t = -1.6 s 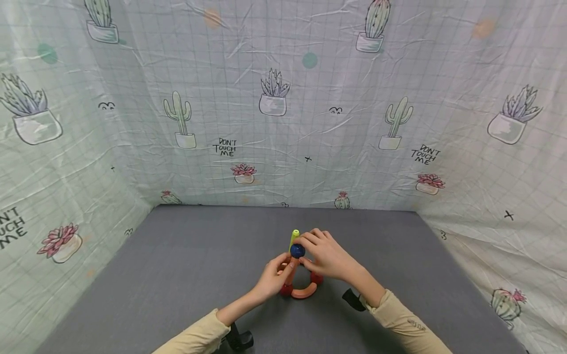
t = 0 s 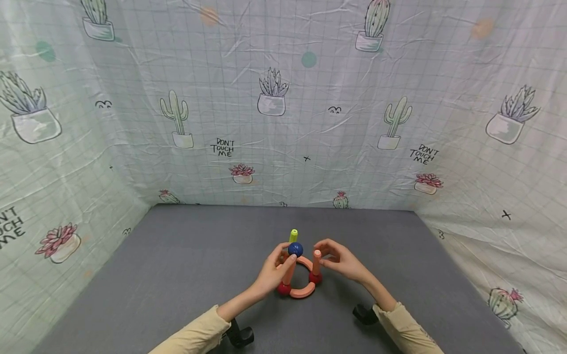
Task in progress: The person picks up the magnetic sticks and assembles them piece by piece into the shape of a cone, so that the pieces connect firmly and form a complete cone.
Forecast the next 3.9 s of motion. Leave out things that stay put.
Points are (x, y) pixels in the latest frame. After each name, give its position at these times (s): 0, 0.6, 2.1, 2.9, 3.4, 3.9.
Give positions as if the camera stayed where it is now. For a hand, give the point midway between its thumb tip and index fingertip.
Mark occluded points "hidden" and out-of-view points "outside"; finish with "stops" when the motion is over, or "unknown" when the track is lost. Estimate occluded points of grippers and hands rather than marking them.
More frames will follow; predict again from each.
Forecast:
left hand: (294, 252) (294, 251) (293, 248) (284, 231) (290, 231) (292, 238)
right hand: (315, 256) (307, 259) (303, 258) stops

